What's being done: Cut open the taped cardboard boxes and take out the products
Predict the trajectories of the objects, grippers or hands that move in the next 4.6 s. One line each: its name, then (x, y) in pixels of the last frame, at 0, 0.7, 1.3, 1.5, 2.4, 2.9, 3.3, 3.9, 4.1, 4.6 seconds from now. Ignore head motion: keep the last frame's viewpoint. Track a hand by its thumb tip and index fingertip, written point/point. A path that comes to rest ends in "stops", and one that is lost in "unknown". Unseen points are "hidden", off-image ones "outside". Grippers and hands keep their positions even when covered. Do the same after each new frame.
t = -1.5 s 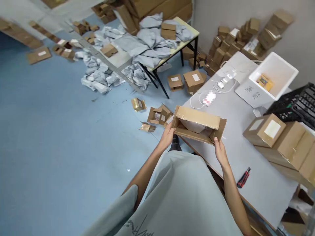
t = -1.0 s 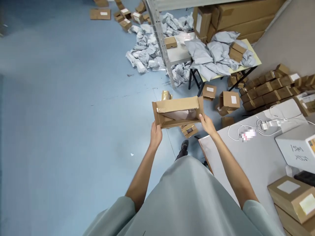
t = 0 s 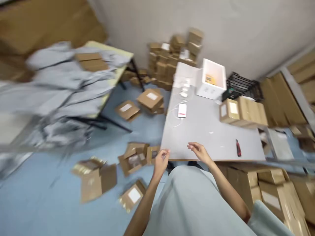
long taped cardboard box: (258, 114) (258, 114) (258, 114) (258, 114) (255, 113) (258, 125) (271, 131) (233, 138) (229, 135) (224, 133)
left hand: (170, 150)/(167, 156) (252, 145)/(245, 146) (255, 143)/(250, 143) (255, 140)/(249, 141) (256, 127)/(249, 119) (254, 131)/(247, 127) (264, 131)/(259, 126) (225, 129)/(221, 128) (218, 127)/(214, 125) (211, 137)/(205, 135)
right hand: (190, 146)/(188, 145) (265, 155)/(259, 154) (264, 150)/(259, 148) (265, 148)/(263, 146) unknown

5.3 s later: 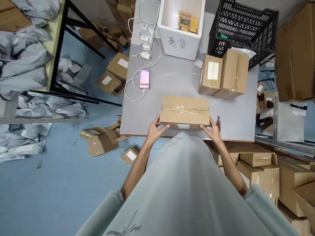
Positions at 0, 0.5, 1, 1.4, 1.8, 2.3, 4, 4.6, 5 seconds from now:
long taped cardboard box: (185, 112) (186, 117) (185, 112) (184, 108) (183, 118) (182, 121) (183, 114) (182, 115) (182, 117)
left hand: (169, 124)/(163, 114) (167, 111)/(165, 107) (162, 116)/(162, 114) (171, 125)/(166, 118) (162, 116)/(161, 113) (159, 119)/(160, 116) (159, 119)/(166, 121) (160, 114)/(161, 114) (164, 115)/(163, 116)
right hand: (200, 125)/(206, 114) (204, 110)/(204, 113) (206, 120)/(205, 117) (201, 126)/(202, 120) (205, 118)/(205, 114) (207, 120)/(206, 118) (200, 128)/(200, 122) (204, 117)/(202, 117) (202, 117)/(200, 122)

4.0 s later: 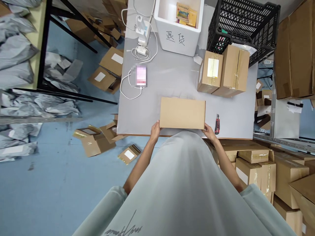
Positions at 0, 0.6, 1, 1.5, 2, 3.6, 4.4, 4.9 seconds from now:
long taped cardboard box: (183, 113) (182, 114) (182, 116) (182, 117) (189, 117) (179, 112) (160, 127) (170, 123)
left hand: (158, 118)/(165, 119) (158, 113)/(159, 113) (163, 114)/(162, 115) (161, 114)/(161, 113) (161, 111)/(164, 115) (161, 109)/(153, 106) (141, 117)/(139, 115) (137, 115)/(141, 116)
right hand: (200, 127)/(199, 121) (205, 116)/(202, 116) (202, 116)/(200, 120) (202, 117)/(201, 118) (211, 116)/(207, 121) (205, 115)/(202, 106) (183, 119)/(183, 118) (193, 119)/(191, 115)

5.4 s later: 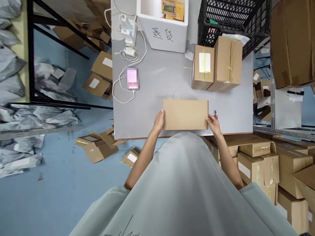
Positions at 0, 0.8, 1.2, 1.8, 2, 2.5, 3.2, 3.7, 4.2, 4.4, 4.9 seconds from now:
long taped cardboard box: (186, 115) (173, 113) (169, 112) (184, 111) (181, 112) (159, 111) (181, 112) (182, 111) (184, 111) (183, 112) (183, 114)
right hand: (205, 117)/(205, 113) (197, 116)/(193, 116) (192, 115)/(186, 114) (201, 116)/(198, 110) (203, 112)/(198, 112) (185, 118)/(184, 115) (202, 117)/(202, 113) (203, 111)/(200, 108) (213, 111)/(205, 113) (207, 117)/(203, 116) (203, 120)/(202, 115)

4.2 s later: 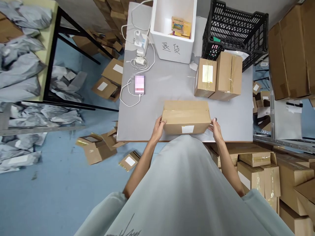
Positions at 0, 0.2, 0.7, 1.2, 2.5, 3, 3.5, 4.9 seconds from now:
red and black utility knife: (216, 121) (216, 121) (216, 121) (216, 121) (216, 121) (216, 121) (216, 124) (169, 122)
small cardboard box with white label: (206, 77) (206, 77) (206, 77) (206, 77) (218, 84) (223, 80) stops
medium taped cardboard box: (228, 76) (228, 76) (228, 76) (228, 76) (242, 84) (247, 79) stops
left hand: (165, 120)/(165, 115) (165, 126)/(166, 118) (167, 125)/(161, 117) (172, 113)/(165, 102) (215, 93)/(209, 92) (222, 89)/(215, 88) (177, 113)/(171, 105) (164, 125)/(167, 117)
right hand: (214, 118)/(206, 120) (208, 124)/(204, 123) (204, 127)/(204, 122) (209, 119)/(210, 113) (243, 101)/(241, 102) (250, 95)/(247, 98) (214, 128)/(216, 127) (179, 124)/(174, 122)

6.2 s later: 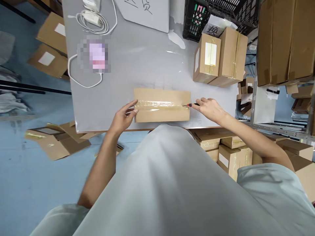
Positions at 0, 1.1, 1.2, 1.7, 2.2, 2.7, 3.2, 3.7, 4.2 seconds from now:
long taped cardboard box: (162, 106) (160, 105) (160, 106) (161, 106) (160, 106) (174, 103) (181, 105) stops
red and black utility knife: (192, 105) (193, 109) (192, 108) (197, 107) (212, 111) (209, 116) (194, 113) (164, 120) (157, 115)
left hand: (139, 109)/(136, 101) (170, 108)/(175, 92) (171, 107)/(175, 93) (172, 107)/(174, 92) (177, 109)/(184, 93) (177, 106)/(188, 80) (157, 110)/(154, 86) (157, 97)/(158, 90) (160, 98)/(159, 90)
right hand: (200, 106)/(192, 106) (200, 115)/(192, 107) (201, 114)/(191, 107) (205, 111)/(194, 106) (211, 116)/(210, 111) (204, 118)/(205, 119) (191, 119)/(196, 112) (169, 127)/(169, 113) (166, 128)/(168, 113)

